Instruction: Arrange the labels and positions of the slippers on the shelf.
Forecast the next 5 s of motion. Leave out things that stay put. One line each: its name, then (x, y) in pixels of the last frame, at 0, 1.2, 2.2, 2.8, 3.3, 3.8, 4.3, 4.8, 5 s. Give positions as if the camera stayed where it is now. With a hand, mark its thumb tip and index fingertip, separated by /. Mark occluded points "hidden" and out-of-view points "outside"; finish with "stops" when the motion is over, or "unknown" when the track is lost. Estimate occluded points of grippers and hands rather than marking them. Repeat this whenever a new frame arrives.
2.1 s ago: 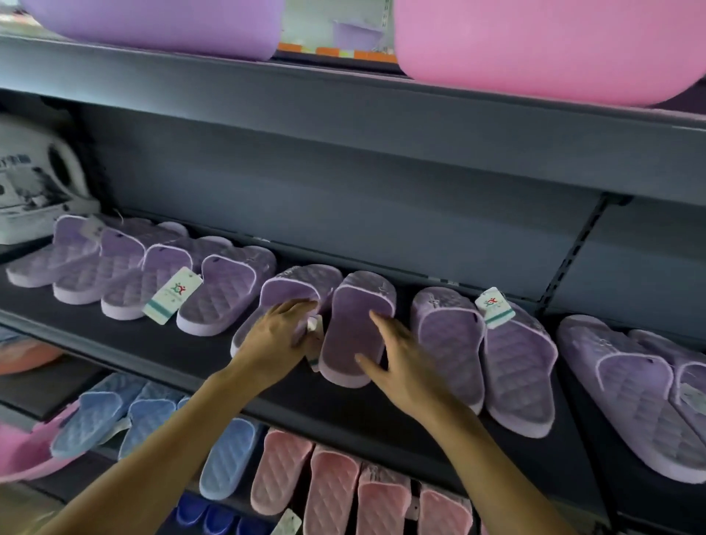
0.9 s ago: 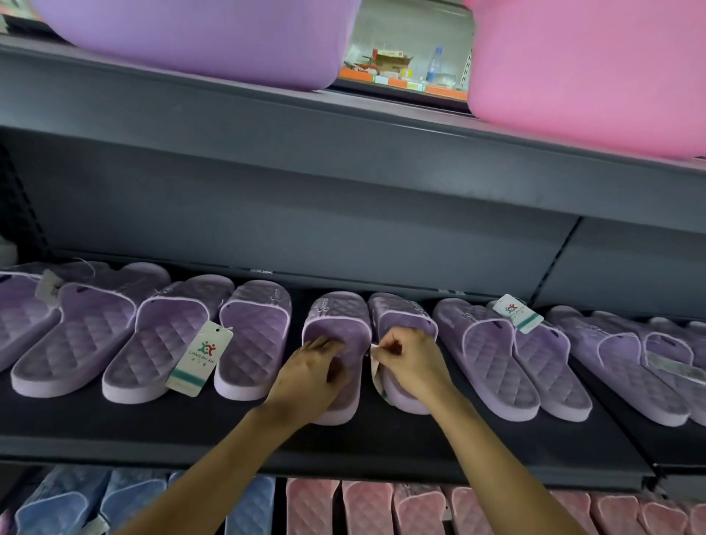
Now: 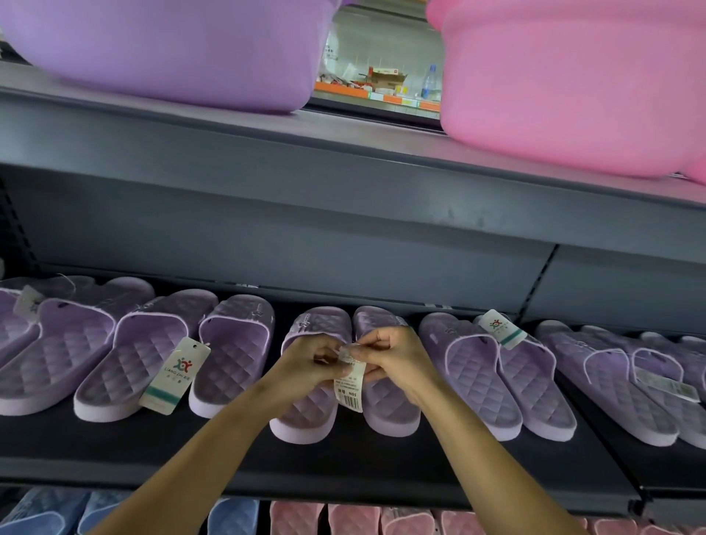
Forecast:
purple slipper: (311, 370) (316, 365) (332, 354) (334, 353) (327, 358) stops
purple slipper: (386, 370) (387, 364) (395, 359) stops
purple slipper: (141, 353) (141, 353) (141, 353) (141, 353) (141, 353) (150, 344) (155, 338) (145, 332) (159, 334)
left hand: (348, 369)/(354, 355) (328, 384)/(329, 346) (355, 389)/(356, 345) (348, 393)/(351, 346) (240, 378)/(243, 337) (148, 363)/(167, 325) (151, 391)/(157, 372) (138, 407)/(183, 331) (158, 402)/(197, 337)
right hand: (346, 351)/(350, 348) (368, 384)/(376, 358) (384, 385)/(384, 349) (379, 384)/(389, 352) (317, 382)/(322, 340) (206, 358)/(216, 335) (158, 373)/(208, 356) (182, 367)/(212, 352) (190, 365)/(218, 353)

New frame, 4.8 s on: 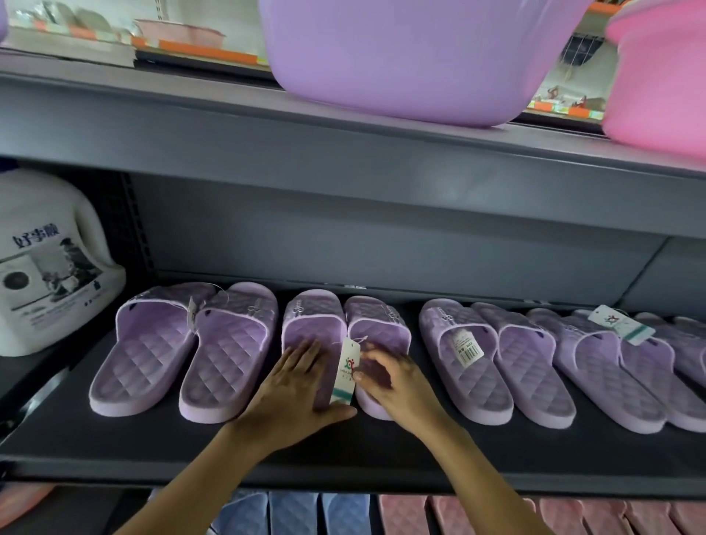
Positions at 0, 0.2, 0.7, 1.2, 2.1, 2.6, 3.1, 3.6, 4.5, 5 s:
purple slipper: (312, 340) (323, 340) (322, 350) (322, 344) (332, 339) stops
purple slipper: (377, 347) (387, 349) (388, 352) (389, 350) (394, 344) stops
purple slipper: (149, 347) (149, 347) (149, 347) (149, 347) (149, 347) (149, 347) (163, 338) (167, 341) (159, 339) (148, 341)
left hand: (352, 414)/(330, 336) (362, 409)/(342, 341) (316, 356)/(320, 349) (345, 369)/(324, 353) (358, 359)/(336, 330) (277, 362)/(268, 331) (165, 357)/(162, 325) (175, 353)/(185, 347) (155, 355)/(192, 321) (153, 354)/(176, 327)
right hand: (348, 372)/(358, 356) (361, 370)/(364, 356) (366, 374)/(362, 356) (373, 373)/(374, 350) (380, 365)/(385, 331) (363, 359)/(367, 318) (242, 349)/(249, 310) (170, 319)/(203, 301) (231, 281)/(225, 290) (199, 331)/(204, 323)

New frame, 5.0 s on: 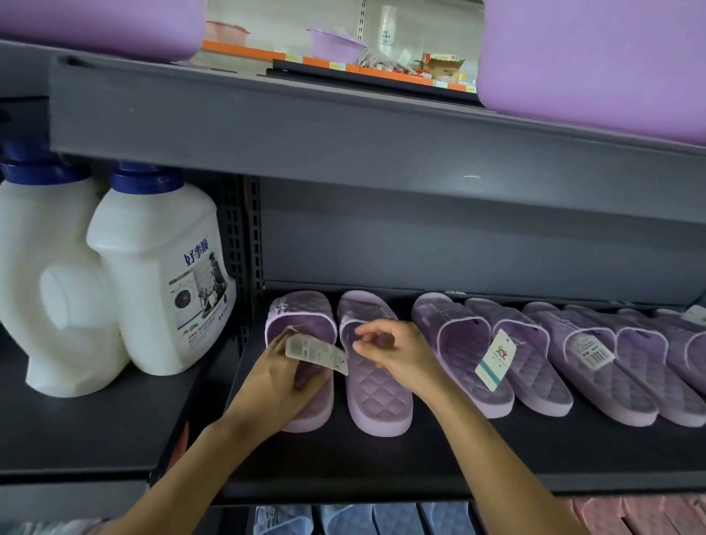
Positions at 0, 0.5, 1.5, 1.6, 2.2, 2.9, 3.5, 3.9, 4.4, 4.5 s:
purple slipper: (300, 355) (302, 354) (301, 361) (301, 361) (314, 355) (315, 352) (311, 349) stops
left hand: (329, 370)/(324, 339) (325, 391)/(322, 353) (260, 383)/(234, 335) (279, 371)/(252, 320) (343, 376)/(281, 305) (338, 378)/(284, 302) (357, 408)/(329, 360) (407, 519)/(374, 444) outside outside
right hand: (353, 344)/(352, 335) (372, 374)/(383, 351) (370, 379)/(388, 342) (374, 379)/(396, 334) (361, 368)/(408, 312) (360, 351)/(408, 306) (408, 402)/(427, 341) (469, 495)/(463, 428) outside/(461, 528) outside

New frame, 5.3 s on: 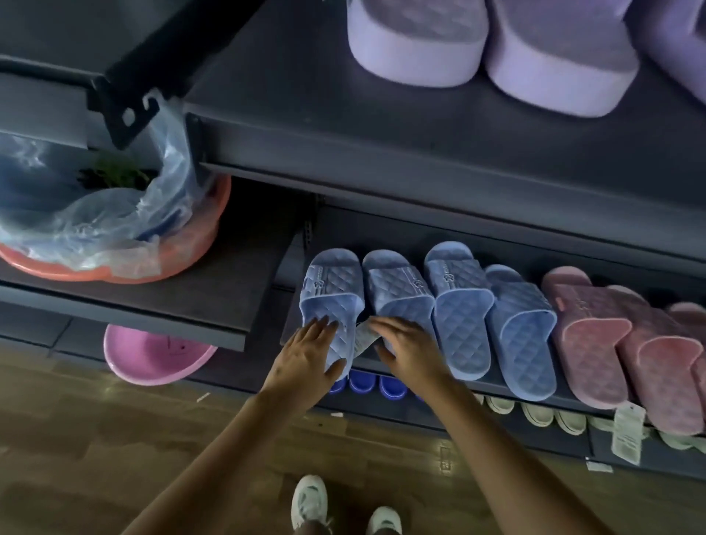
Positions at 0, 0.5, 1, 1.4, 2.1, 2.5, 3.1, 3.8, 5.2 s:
blue slipper: (330, 307) (330, 308) (326, 304) (326, 299) (335, 294) (339, 288) (344, 252) stops
blue slipper: (399, 303) (399, 305) (397, 311) (397, 311) (395, 304) (397, 296) (396, 260) (397, 266) (397, 266)
blue slipper: (459, 309) (459, 309) (459, 309) (459, 309) (459, 309) (459, 309) (459, 309) (459, 309) (460, 276)
blue slipper: (521, 331) (521, 331) (521, 331) (521, 331) (521, 331) (521, 331) (521, 331) (521, 331) (511, 287)
left hand: (346, 352)/(337, 307) (343, 370)/(325, 322) (330, 374)/(331, 325) (345, 346)/(320, 306) (359, 339)/(343, 318) (361, 323)/(340, 302) (365, 282)/(347, 259) (381, 295)/(371, 259) (490, 319)/(470, 299)
right hand: (378, 350)/(370, 327) (374, 338)/(365, 325) (402, 308)/(397, 312) (413, 334)/(419, 320) (377, 351)/(399, 323) (375, 332)/(389, 320) (377, 285)/(387, 261) (430, 320)/(429, 299) (491, 313)/(508, 288)

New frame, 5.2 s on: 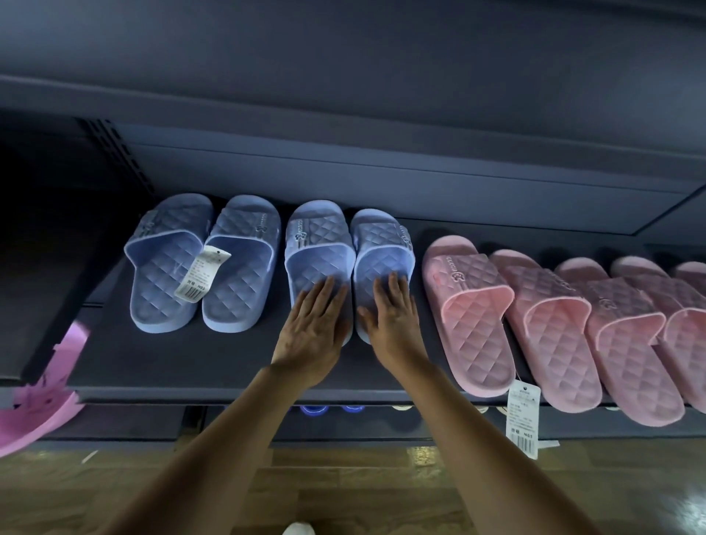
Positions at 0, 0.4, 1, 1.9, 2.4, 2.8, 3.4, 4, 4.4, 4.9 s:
pink slipper: (469, 313) (469, 313) (469, 313) (469, 313) (472, 307) (476, 307) (478, 309) (485, 313) (485, 313) (471, 308)
pink slipper: (550, 329) (550, 329) (550, 329) (550, 329) (546, 318) (544, 314) (570, 323) (567, 325) (553, 325) (546, 320)
left hand: (349, 310)/(337, 289) (347, 309)/(337, 290) (354, 329)/(345, 282) (442, 322)/(428, 276) (498, 362)/(490, 315) (508, 383)/(500, 336) (480, 370)/(495, 341) (486, 332)/(491, 332) (463, 338)/(436, 305) (502, 356)/(477, 323)
right hand: (360, 302)/(380, 269) (361, 299)/(385, 268) (361, 295)/(386, 265) (475, 336)/(481, 306) (539, 379)/(531, 341) (543, 454)/(526, 374) (551, 370)/(546, 374) (535, 346)/(524, 332) (569, 351)/(563, 324) (548, 357)/(540, 327)

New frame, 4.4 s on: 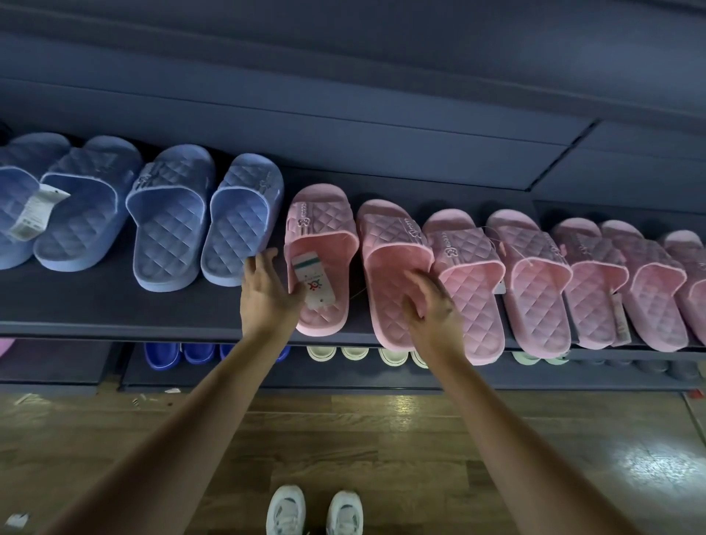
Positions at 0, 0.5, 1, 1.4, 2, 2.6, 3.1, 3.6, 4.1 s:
pink slipper: (321, 258) (320, 254) (321, 237) (317, 225) stops
pink slipper: (394, 271) (393, 267) (387, 240) (382, 229) stops
pink slipper: (466, 285) (466, 285) (466, 285) (466, 285) (466, 285) (466, 285) (458, 278) (443, 272) (443, 270)
left hand: (300, 281)/(277, 249) (338, 299)/(331, 270) (333, 279)/(328, 246) (329, 264)/(324, 235) (346, 265)/(348, 231) (466, 297)/(452, 261) (498, 337)/(471, 306) (483, 337)/(451, 290) (473, 338)/(451, 290)
right hand: (404, 296)/(405, 271) (384, 302)/(393, 275) (371, 262)/(391, 231) (367, 250)/(384, 220) (399, 287)/(407, 252) (509, 319)/(517, 286) (520, 320)/(516, 290) (487, 292)/(490, 258) (474, 302)/(480, 292)

